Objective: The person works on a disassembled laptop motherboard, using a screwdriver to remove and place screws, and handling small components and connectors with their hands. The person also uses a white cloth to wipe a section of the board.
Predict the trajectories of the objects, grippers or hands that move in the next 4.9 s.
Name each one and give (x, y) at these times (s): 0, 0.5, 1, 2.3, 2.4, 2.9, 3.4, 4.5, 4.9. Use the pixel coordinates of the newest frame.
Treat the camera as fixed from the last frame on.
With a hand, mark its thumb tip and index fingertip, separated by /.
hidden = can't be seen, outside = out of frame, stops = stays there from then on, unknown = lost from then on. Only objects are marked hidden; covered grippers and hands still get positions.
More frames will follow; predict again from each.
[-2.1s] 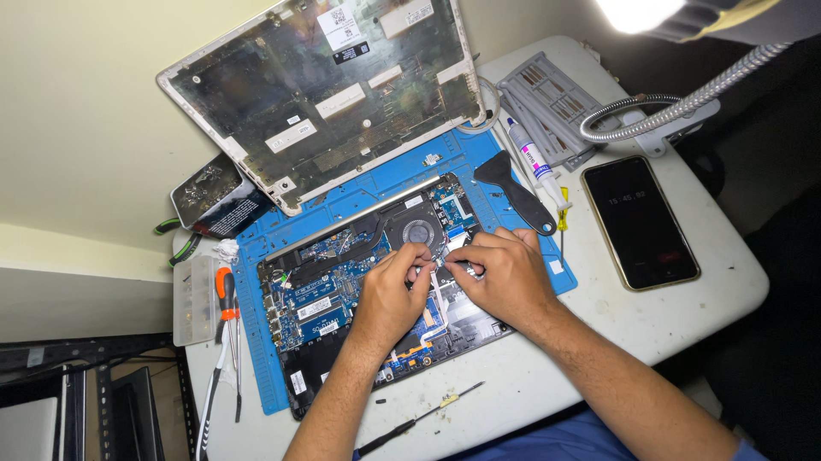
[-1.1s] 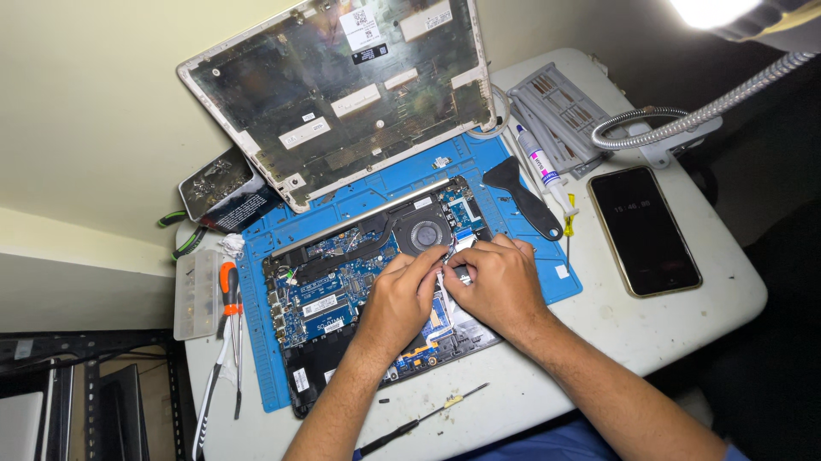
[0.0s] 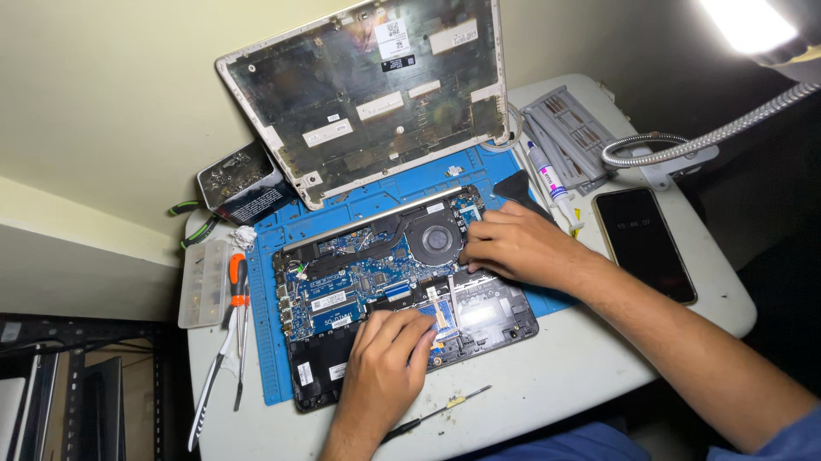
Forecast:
thin black screwdriver with yellow tape: (426, 417) (426, 417) (426, 417) (424, 404) (427, 403) (435, 404) (436, 409) (412, 350) (365, 256)
left hand: (433, 334)/(433, 321) (366, 396)/(370, 387) (356, 421)/(358, 402) (392, 421)/(391, 419) (392, 421)/(395, 415) (394, 428)/(406, 417) (401, 423)/(401, 415) (393, 373)/(400, 360) (357, 274)/(355, 260)
right hand: (467, 266)/(472, 260) (458, 255)/(456, 266) (454, 249)/(454, 263) (457, 406)/(452, 384) (462, 405)/(453, 386) (478, 379)/(476, 372) (511, 356)/(509, 352) (474, 297)/(467, 292) (457, 257)/(469, 229)

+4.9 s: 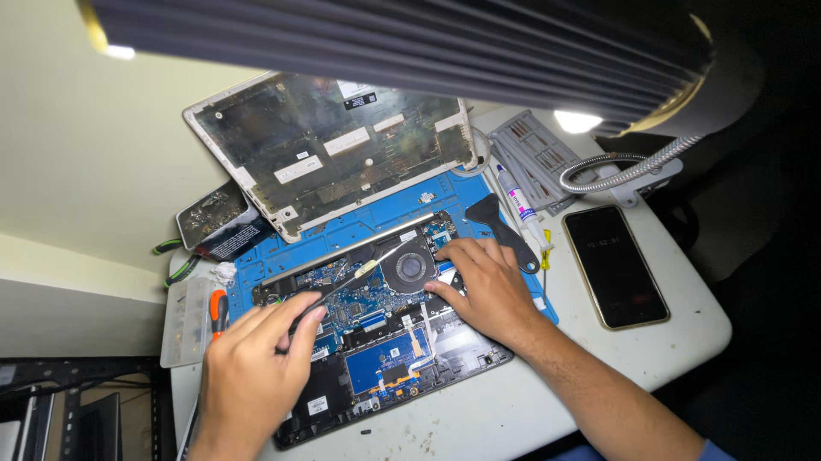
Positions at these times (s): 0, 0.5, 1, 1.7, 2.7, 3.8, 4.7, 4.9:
thin black screwdriver with yellow tape: (332, 293) (373, 240) (380, 237) (383, 235) (391, 234) (411, 222) (407, 224) (406, 226)
left hand: (320, 314)/(317, 299) (357, 236)/(367, 236) (366, 234)/(375, 235) (373, 232)/(376, 231) (382, 227)/(378, 231) (408, 200)/(394, 208) (408, 207)/(395, 213) (416, 211)/(390, 204)
right hand: (427, 287)/(438, 258) (433, 292)/(433, 260) (434, 296)/(433, 261) (429, 297)/(432, 266) (423, 300)/(433, 266) (426, 307)/(433, 266) (435, 291)/(430, 274) (434, 294)/(432, 276)

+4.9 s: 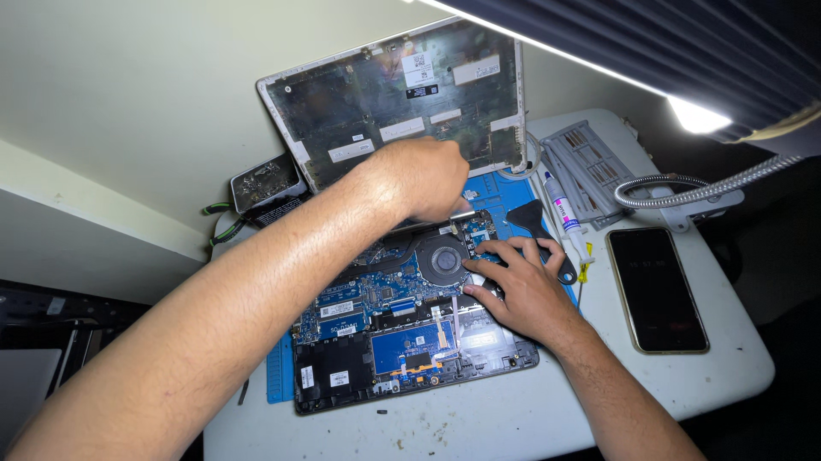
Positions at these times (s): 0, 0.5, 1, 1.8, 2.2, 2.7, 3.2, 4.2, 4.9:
thin black screwdriver with yellow tape: (452, 218) (447, 214) (450, 213) (454, 219) (446, 215) (434, 209) (429, 311) (428, 327) (427, 337)
left hand: (465, 204)/(440, 193) (454, 197)/(434, 191) (443, 199)/(443, 193) (454, 198)/(454, 192) (438, 199)/(435, 200) (426, 201)/(400, 205) (421, 317)/(404, 340) (426, 340)/(417, 355) (407, 357)/(410, 366)
right hand: (469, 288)/(469, 270) (481, 269)/(483, 249) (502, 249)/(508, 240) (497, 253)/(502, 248) (483, 265)/(484, 253) (490, 258)/(496, 243) (466, 291)/(482, 277) (478, 293)/(474, 297) (495, 278)/(515, 252)

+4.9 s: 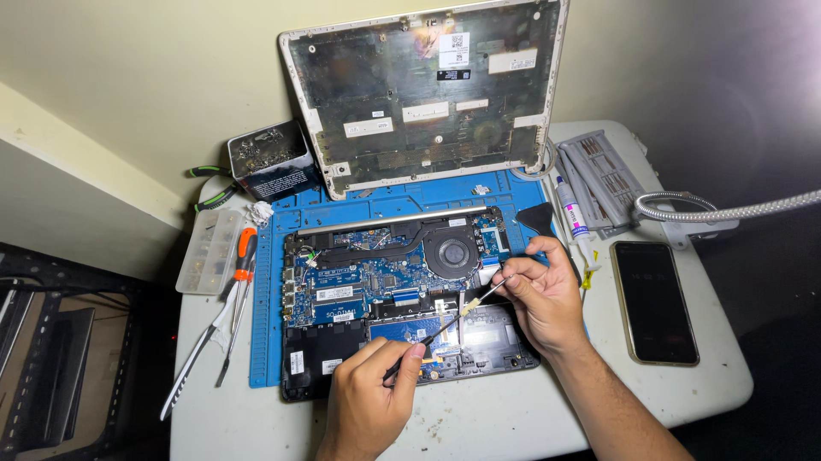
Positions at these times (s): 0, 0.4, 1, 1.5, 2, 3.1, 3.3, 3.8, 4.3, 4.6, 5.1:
thin black screwdriver with yellow tape: (436, 333) (436, 333) (432, 333) (395, 317) (378, 274) (402, 266) (425, 262) hidden hidden hidden hidden
left hand: (418, 351)/(418, 362) (416, 350)/(417, 358) (414, 352)/(409, 342) (381, 338)/(376, 322) (363, 274)/(370, 272) (390, 256)/(390, 254) (413, 246)/(404, 254) (450, 221)/(441, 234) (456, 236)/(448, 244) (444, 229)/(431, 239) (442, 230)/(435, 238)
right hand: (509, 277)/(530, 254) (506, 280)/(524, 258) (492, 295)/(523, 265) (468, 292)/(475, 268) (454, 305)/(444, 277) (450, 312)/(443, 277) stops

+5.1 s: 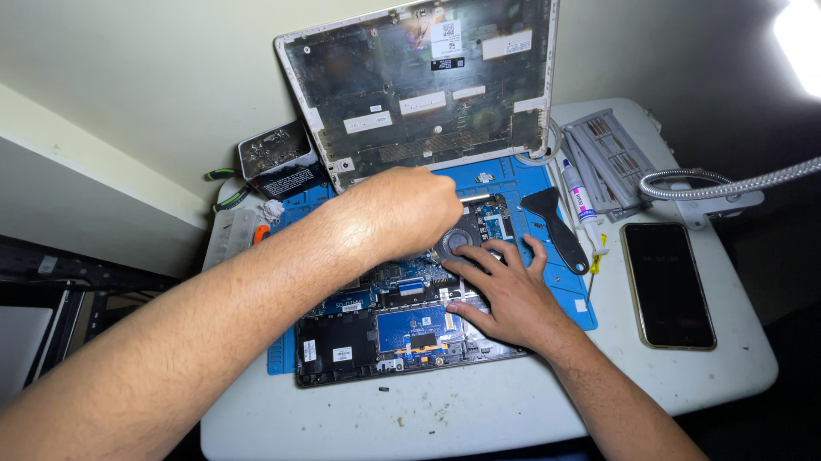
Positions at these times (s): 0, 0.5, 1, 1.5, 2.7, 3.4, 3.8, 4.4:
thin black screwdriver with yellow tape: hidden (434, 254) (411, 225) (449, 327) (415, 367) (382, 331) (398, 325) (407, 396)
left hand: (437, 218)/(431, 226) (441, 215)/(432, 225) (393, 220)/(362, 227) (424, 349)/(418, 366) (391, 385)/(401, 393) (364, 346)/(371, 350) (441, 357)/(412, 365) (403, 401)/(397, 399)
right hand: (450, 304)/(448, 267) (448, 306)/(448, 268) (448, 312)/(457, 250) (485, 318)/(487, 302) (515, 340)/(512, 335) (561, 277)/(551, 283) (453, 367)/(448, 357) (499, 391)/(495, 378)

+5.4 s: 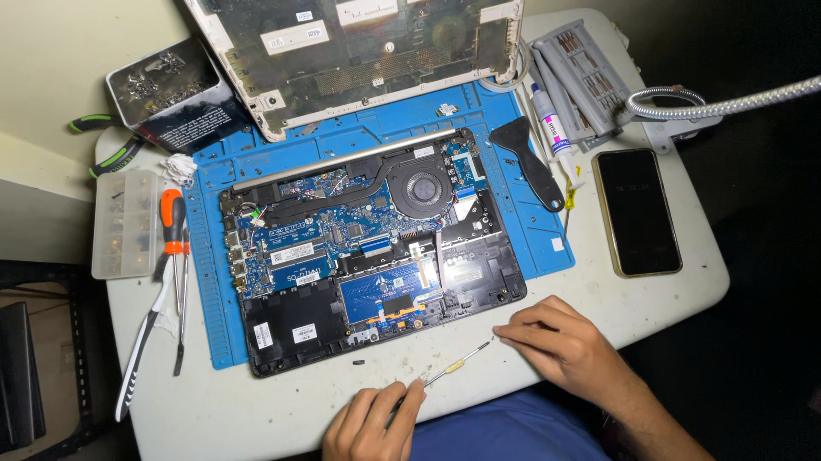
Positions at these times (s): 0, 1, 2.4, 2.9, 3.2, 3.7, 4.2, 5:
thin black screwdriver with yellow tape: (428, 382) (424, 377) (422, 380) (423, 379) (465, 383) stops
small green and white wireless card: (446, 109) (446, 109) (446, 109) (451, 100) (463, 219) (481, 318) (453, 275) (463, 208)
left hand: (422, 393)/(421, 386) (410, 380)/(418, 379) (411, 398)/(403, 377) (400, 394)/(395, 377) (390, 361)/(389, 333) (469, 330)/(469, 304) (448, 282)/(446, 258) (453, 215)/(454, 198)
right hand: (507, 342)/(495, 328) (494, 343)/(491, 335) (465, 120)/(435, 103) (449, 92)/(443, 97) (480, 217)/(462, 215) (516, 331)/(541, 311) (495, 213)/(476, 201) (482, 207)/(475, 206)

